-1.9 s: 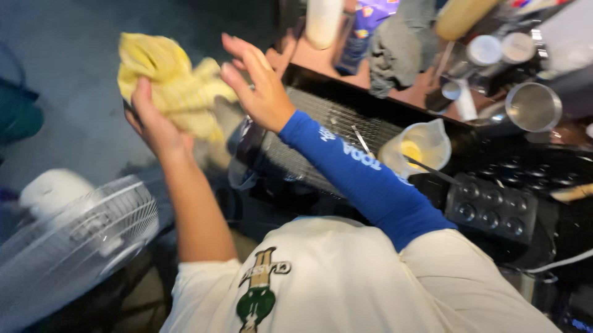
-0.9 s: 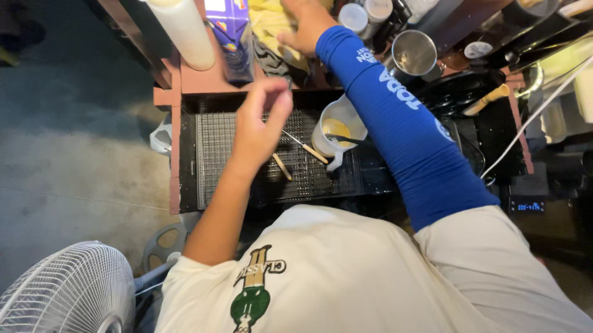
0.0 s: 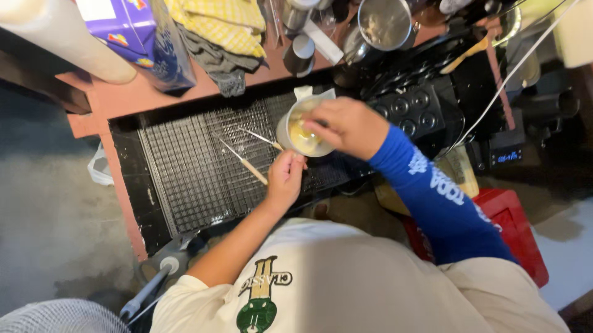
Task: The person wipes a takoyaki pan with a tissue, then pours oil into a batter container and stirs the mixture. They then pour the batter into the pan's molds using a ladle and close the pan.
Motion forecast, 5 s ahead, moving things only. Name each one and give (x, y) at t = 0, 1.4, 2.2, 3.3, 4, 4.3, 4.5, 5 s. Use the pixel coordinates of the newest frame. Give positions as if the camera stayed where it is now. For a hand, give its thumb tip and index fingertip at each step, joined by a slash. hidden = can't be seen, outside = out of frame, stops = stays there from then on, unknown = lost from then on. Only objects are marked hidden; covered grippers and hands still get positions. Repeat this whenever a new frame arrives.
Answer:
clear plastic batter jug: (309, 127) (373, 118) (324, 156) (190, 253) (323, 199) (363, 157) (377, 137) (380, 123)
black silicone spatula: (310, 125) (438, 110) (348, 153) (212, 297) (365, 195) (407, 155) (413, 150) (430, 121)
left hand: (301, 156)/(303, 164) (347, 152)/(344, 156) (306, 184)/(304, 179) (201, 269)/(192, 270) (276, 188)/(268, 203) (306, 159)/(299, 171) (314, 137)/(307, 151) (321, 129)/(313, 138)
right hand: (312, 128)/(311, 118) (405, 115)/(405, 113) (340, 139)/(335, 136) (242, 263)/(230, 263) (357, 190)/(353, 187) (390, 162)/(390, 157) (401, 156)/(404, 150) (418, 142)/(417, 131)

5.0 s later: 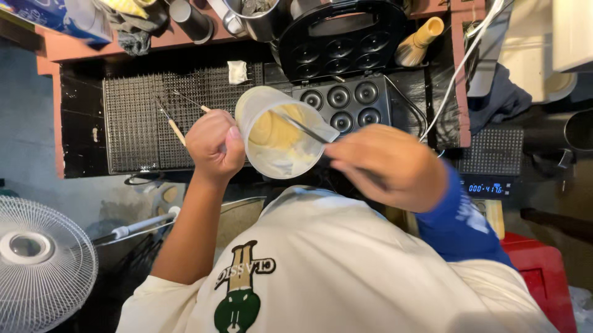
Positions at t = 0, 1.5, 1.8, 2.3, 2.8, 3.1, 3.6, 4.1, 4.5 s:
clear plastic batter jug: (280, 133) (266, 147) (258, 144) (290, 119) (279, 132) (265, 131) (258, 139) (255, 140) (254, 142)
black silicone spatula: (326, 145) (302, 148) (298, 139) (321, 125) stops
two-pronged metal fork: hidden hidden hidden hidden hidden (449, 142) (285, 152) (271, 152) (268, 152)
left hand: (238, 126)/(234, 135) (229, 143)/(219, 153) (219, 140)/(208, 154) (248, 104)/(251, 112) (237, 118)/(232, 135) (227, 124)/(218, 143) (225, 147)/(215, 164) stops
right hand: (337, 168)/(327, 154) (325, 149)/(320, 140) (322, 146)/(326, 113) outside outside (418, 135)/(416, 115) (301, 171)/(305, 161) (288, 168)/(291, 162) (286, 175)/(287, 162)

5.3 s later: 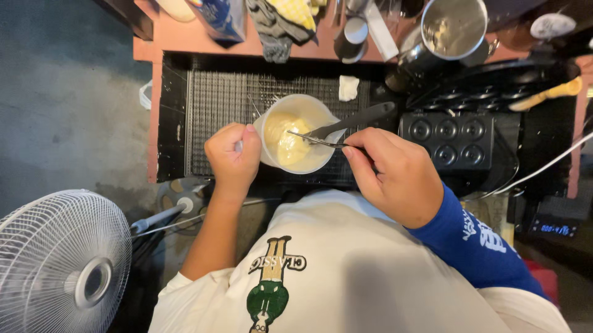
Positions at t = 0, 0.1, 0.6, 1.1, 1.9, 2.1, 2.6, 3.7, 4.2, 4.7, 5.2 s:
clear plastic batter jug: (296, 134) (290, 134) (275, 151) (277, 150) (271, 153) (271, 156) (270, 154) (267, 160) (258, 161) (264, 161) (323, 155)
black silicone spatula: (350, 122) (350, 122) (350, 122) (350, 122) (350, 122) (350, 122) (350, 122) (350, 122) (350, 122) (350, 122) (388, 173)
two-pronged metal fork: (329, 143) (332, 132) (347, 58) (333, 70) (353, 62) (333, 69) (328, 73) (323, 58) (324, 69) (337, 99) (311, 93)
left hand: (250, 127)/(245, 143) (248, 130)/(246, 143) (237, 146)/(232, 158) (238, 144)/(230, 157) (233, 147)/(227, 160) (232, 149)/(227, 160) (231, 149)/(229, 157) (228, 154)/(225, 164) (216, 156)/(213, 166) (224, 154)/(219, 165) (287, 167)/(278, 165)
right hand: (348, 149)/(350, 143) (358, 139)/(361, 134) (358, 60)/(363, 60) (342, 90)/(349, 89) (362, 73)/(366, 75) (338, 73)/(340, 86) (335, 77)/(333, 90) (327, 69)/(335, 73) (327, 81)/(335, 88) (345, 104)/(357, 102) (371, 163)/(376, 147)

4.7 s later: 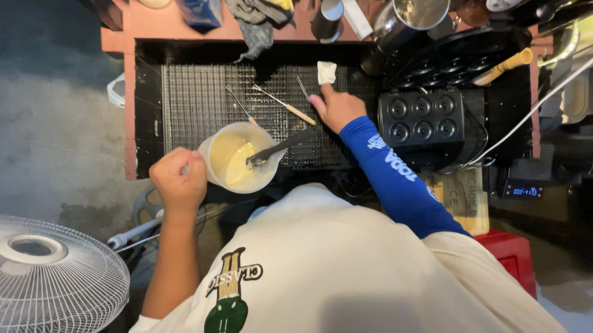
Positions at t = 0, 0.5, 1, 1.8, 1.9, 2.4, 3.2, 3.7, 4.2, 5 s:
clear plastic batter jug: (239, 157) (297, 146) (374, 139) (389, 132) (386, 137) (368, 138) (369, 127) (379, 129) (385, 129) (395, 126)
black silicone spatula: (282, 146) (348, 147) (488, 169) (518, 151) (507, 149) (475, 135) (446, 145) (494, 115) (524, 138) (528, 127)
two-pronged metal fork: (307, 93) (288, 87) stops
left hand: (197, 153)/(193, 165) (263, 160)/(254, 159) (341, 162)/(331, 157) (364, 159)/(349, 157) (359, 162)/(346, 156) (350, 164)/(331, 162) (353, 155)/(336, 151) (363, 156)/(347, 150) (369, 159)/(352, 152) (376, 157)/(357, 147)
right hand: (315, 98)/(326, 95) (344, 148)/(346, 133) (457, 188)/(465, 174) (474, 174)/(484, 161) (466, 169)/(475, 156) (453, 134)/(447, 134) (424, 149)/(424, 142) (460, 123)/(457, 116) (482, 152)/(482, 147) (496, 150)/(491, 148)

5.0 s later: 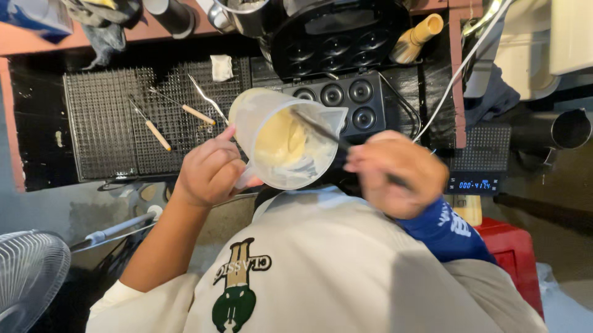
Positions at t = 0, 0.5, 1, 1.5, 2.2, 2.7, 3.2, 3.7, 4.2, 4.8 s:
clear plastic batter jug: (285, 139) (286, 145) (287, 145) (292, 144) (293, 137) (283, 121) (280, 118) (290, 115) (297, 121) (281, 124)
black silicone spatula: (347, 146) (349, 165) (365, 159) (327, 160) (364, 149) (342, 168) (376, 175) (368, 163) (373, 146) (387, 153)
left hand: (267, 174)/(240, 168) (267, 184)/(240, 170) (266, 179)/(240, 168) (272, 173)/(242, 167) (272, 165)/(243, 161) (265, 149)/(237, 147) (260, 141)/(239, 143) (267, 137)/(248, 136) (275, 146)/(256, 142) (266, 150)/(246, 151)
right hand: (366, 164)/(359, 162) (354, 178)/(352, 165) (374, 184)/(368, 169) (342, 183)/(337, 166) (388, 144)/(377, 141) (364, 195)/(358, 181) (418, 198)/(410, 187) (403, 183)/(396, 175) (427, 152)/(412, 148) (441, 150)/(427, 154)

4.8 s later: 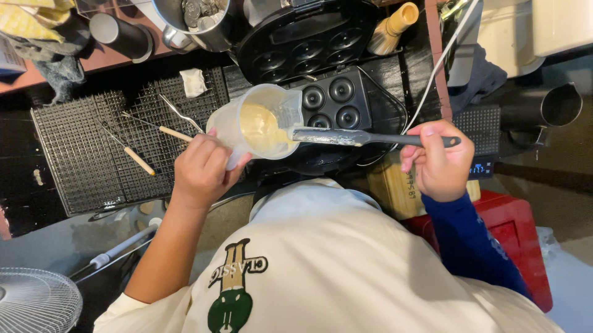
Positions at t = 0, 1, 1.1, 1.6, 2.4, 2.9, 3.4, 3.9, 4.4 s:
clear plastic batter jug: (258, 124) (296, 103) (302, 101) (324, 98) (325, 97) (319, 96) (323, 92) (329, 100) (319, 98)
black silicone spatula: (373, 138) (395, 108) (401, 101) (421, 95) (426, 96) (423, 95) (428, 94) (436, 98) (420, 117)
left hand: (247, 153)/(225, 157) (285, 123)/(263, 125) (289, 118)/(268, 117) (314, 105)/(291, 106) (318, 101)/(294, 98) (312, 98)/(290, 95) (315, 94)/(292, 93) (319, 103)/(294, 104) (307, 101)/(288, 101)
right hand: (428, 127)/(414, 133) (441, 109)/(431, 105) (444, 103)/(436, 101) (455, 95)/(448, 96) (458, 96)/(450, 97) (455, 95)/(447, 94) (460, 96)/(453, 95) (472, 102)/(462, 103) (463, 130)/(447, 127)

